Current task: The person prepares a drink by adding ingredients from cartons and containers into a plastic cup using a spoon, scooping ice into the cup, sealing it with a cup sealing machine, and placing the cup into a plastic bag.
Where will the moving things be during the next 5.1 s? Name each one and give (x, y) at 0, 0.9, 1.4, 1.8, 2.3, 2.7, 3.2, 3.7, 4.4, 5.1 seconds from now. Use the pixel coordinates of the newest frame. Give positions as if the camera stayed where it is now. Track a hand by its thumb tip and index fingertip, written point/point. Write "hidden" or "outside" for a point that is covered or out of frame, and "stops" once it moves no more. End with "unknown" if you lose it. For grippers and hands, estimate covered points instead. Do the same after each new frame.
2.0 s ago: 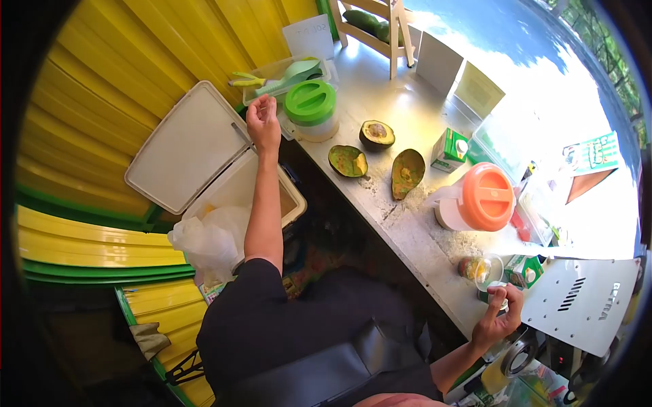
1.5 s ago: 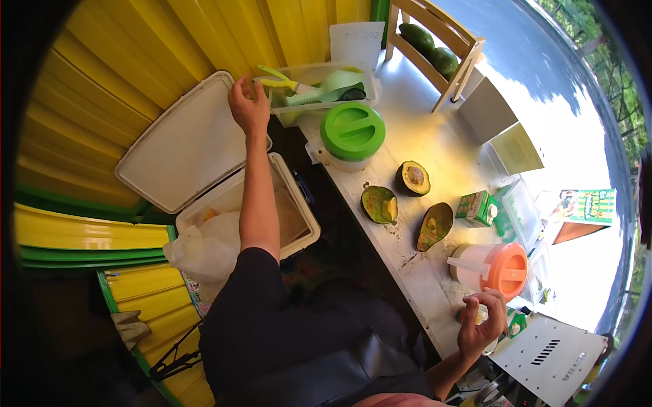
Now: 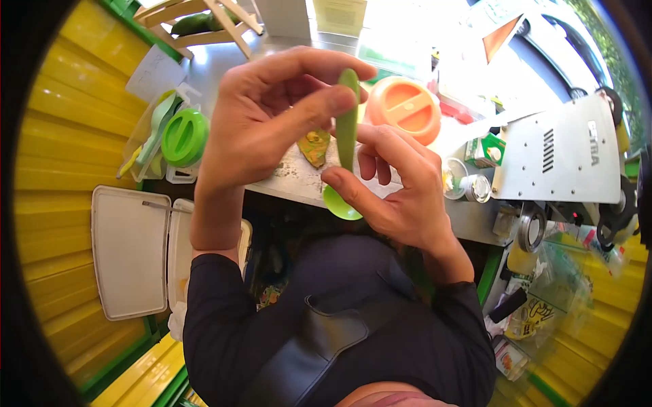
green plastic ladle: (346, 153) (506, 193) (492, 186) (492, 179) (489, 180) (491, 182) (494, 182) (501, 189) (509, 190) (511, 190)
pitcher with green lid: (189, 142) (189, 142) (189, 142) (189, 142) (193, 142) (187, 146) (198, 165) (405, 162) (434, 155) (434, 153)
pitcher with orange lid: (401, 114) (396, 123) (412, 91) stops
left hand: (346, 94)/(359, 66) (346, 103)/(358, 121) (361, 71)/(360, 81) (150, 183)/(154, 191) (155, 166)/(164, 162) (150, 168)/(163, 170) (148, 172)/(135, 165) (398, 117)/(389, 113) (467, 117)/(453, 111) (462, 115)/(449, 113)
right hand: (336, 172)/(342, 138) (544, 200)/(534, 191) (544, 194)/(526, 183) (540, 188)/(522, 179) (530, 186)/(517, 180) (533, 190)/(519, 182) (537, 187)/(521, 180) (537, 190)/(521, 185) stops

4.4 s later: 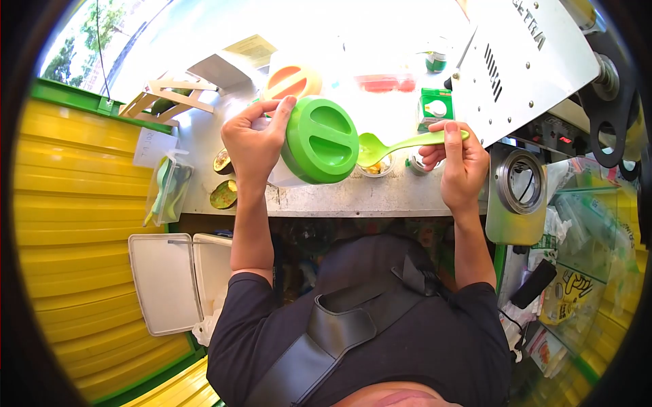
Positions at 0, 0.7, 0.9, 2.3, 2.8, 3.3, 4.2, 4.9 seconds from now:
green plastic ladle: (404, 143) (410, 142) (411, 142) (414, 146) (412, 145) (409, 148) (371, 164) (376, 182)
pitcher with green lid: (310, 142) (313, 141) (313, 141) (320, 142) (319, 142) (314, 139) (178, 123) (206, 129)
left hand: (288, 99)/(282, 101) (288, 100)/(283, 103) (279, 102)/(276, 103) (300, 99)/(294, 101) (297, 98)/(292, 100) (272, 101)/(272, 102) (145, 134)/(147, 134) (177, 140)/(179, 141)
right hand: (451, 125)/(432, 129) (460, 125)/(441, 127) (462, 126)/(442, 127) (463, 128)/(443, 132) (463, 129)/(443, 132) (463, 132)/(443, 136) (376, 225)/(378, 207) (376, 234)/(375, 215)

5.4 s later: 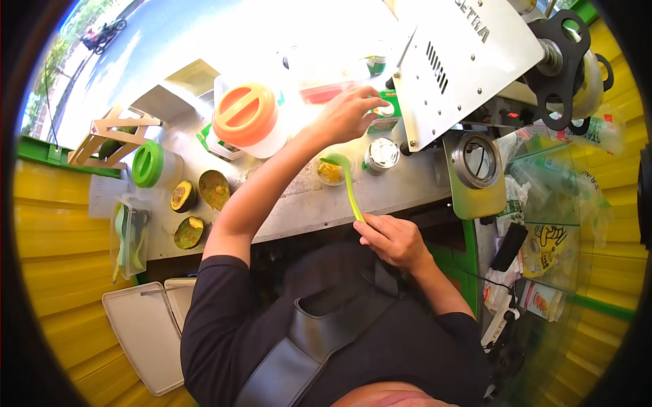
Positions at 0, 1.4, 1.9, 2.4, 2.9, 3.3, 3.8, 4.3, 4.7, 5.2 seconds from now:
green plastic ladle: (349, 187) (356, 181) (354, 179) (344, 179) (339, 178) (339, 177) (342, 179) (344, 176) stops
green milk carton: (214, 141) (214, 141) (214, 141) (214, 141) (214, 141) (175, 147) (273, 188) (290, 180) (285, 181) (285, 181)
white carton screw cap: (211, 132) (211, 132) (211, 132) (211, 132) (212, 131) (171, 138) (278, 181) (293, 174) (260, 142) (242, 114)
white carton screw cap: (385, 108) (345, 72) (385, 105) stops
left hand: (375, 117)/(385, 109) (356, 75)/(347, 67) (388, 112)/(382, 99) (306, 104)/(295, 82) (216, 145)/(209, 118) (186, 153)/(169, 130) (277, 204)/(274, 170) (299, 180)/(287, 167) (272, 148)/(251, 142) (270, 173)/(240, 153)
right hand: (361, 241)/(359, 223) (368, 233)/(366, 214) (366, 229)/(363, 212) (363, 224)/(360, 208) (362, 220)/(360, 206) (362, 218)/(360, 203) (362, 223)/(360, 208) (368, 219)/(365, 204) (369, 220)/(366, 205) (374, 209)/(371, 195)

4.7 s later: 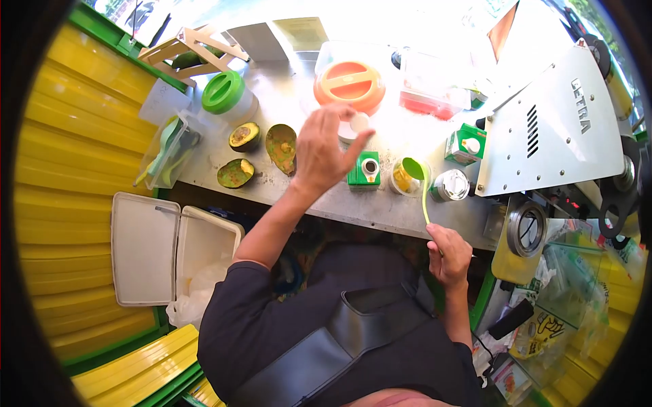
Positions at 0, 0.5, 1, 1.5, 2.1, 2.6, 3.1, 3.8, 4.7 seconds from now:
green plastic ladle: (424, 193) (428, 193) (450, 172) (458, 177) (462, 179) (463, 179) (461, 179) (427, 196) (423, 200)
green milk carton: (364, 171) (364, 171) (365, 160) (384, 152) (396, 151) (397, 150) (393, 149) (344, 158) (343, 156)
white carton screw cap: (360, 123) (351, 89) (351, 89) (351, 89) (351, 89) (351, 89) (351, 89) (351, 89) hidden
left hand: (371, 135)/(352, 119) (355, 156)/(336, 124) (364, 182)/(368, 128) (375, 175)/(407, 126) (381, 169)/(420, 132) (382, 168)/(422, 132) (380, 170)/(412, 126) (344, 179)/(334, 140) (367, 89)/(338, 82)
right hand: (426, 241)/(431, 226) (436, 233)/(440, 220) (505, 174)/(485, 170) (513, 177)/(493, 173) (513, 179)/(493, 174) (514, 179)/(494, 175) (513, 179)/(493, 176) (426, 241)/(432, 225) (416, 255)/(422, 241)

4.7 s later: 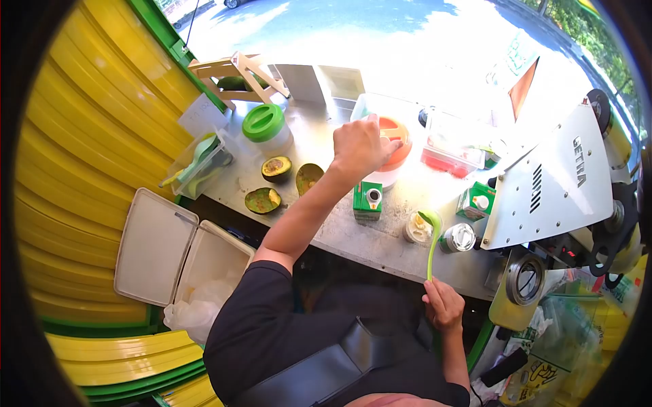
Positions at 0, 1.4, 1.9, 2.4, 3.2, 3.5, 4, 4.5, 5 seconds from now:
green plastic ladle: (433, 246) (436, 247) (433, 246) (433, 245) (455, 235) (464, 229) (466, 234) stops
pitcher with orange lid: (387, 151) (387, 151) (387, 151) (387, 151) (390, 156) (403, 178) (420, 189) stops
green milk carton: (368, 200) (370, 200) (314, 174) (311, 135) (322, 138) stops
white carton screw cap: hidden (375, 196) (316, 164) (313, 127) (321, 131) stops
left hand: (397, 145)/(372, 135) (372, 208)/(374, 180) (318, 192)/(312, 151) (314, 142)/(303, 119) (355, 116)/(361, 130) (395, 129)/(388, 142) (425, 150)/(404, 152) (430, 155)/(409, 154) (431, 157)/(409, 155)
right hand: (421, 294)/(428, 283) (426, 296)/(432, 283) (424, 295)/(430, 282) (422, 295)/(428, 282) (490, 252)/(481, 245) (507, 237)/(492, 232) (503, 239)/(489, 234) (501, 239)/(487, 234) (499, 239)/(484, 235)

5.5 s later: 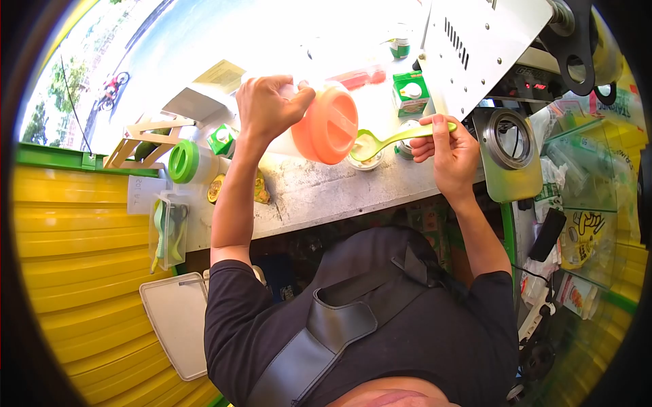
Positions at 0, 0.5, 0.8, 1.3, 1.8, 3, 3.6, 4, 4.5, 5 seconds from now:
green plastic ladle: (397, 136) (397, 137) (395, 141) (392, 146) (392, 146) (398, 141) (394, 147) (372, 167) (371, 172) (335, 133)
pitcher with orange lid: (313, 125) (313, 124) (312, 124) (311, 124) (313, 124) (315, 125) (304, 118) (273, 116) (269, 120) (229, 148)
left hand: (305, 86)/(288, 99) (304, 85)/(287, 99) (304, 86)/(288, 99) (301, 85)/(284, 98) (305, 86)/(288, 97) (310, 84)/(289, 100) (272, 81)/(272, 97) (236, 104)/(242, 108) (235, 108)/(242, 111) (187, 210)/(192, 209)

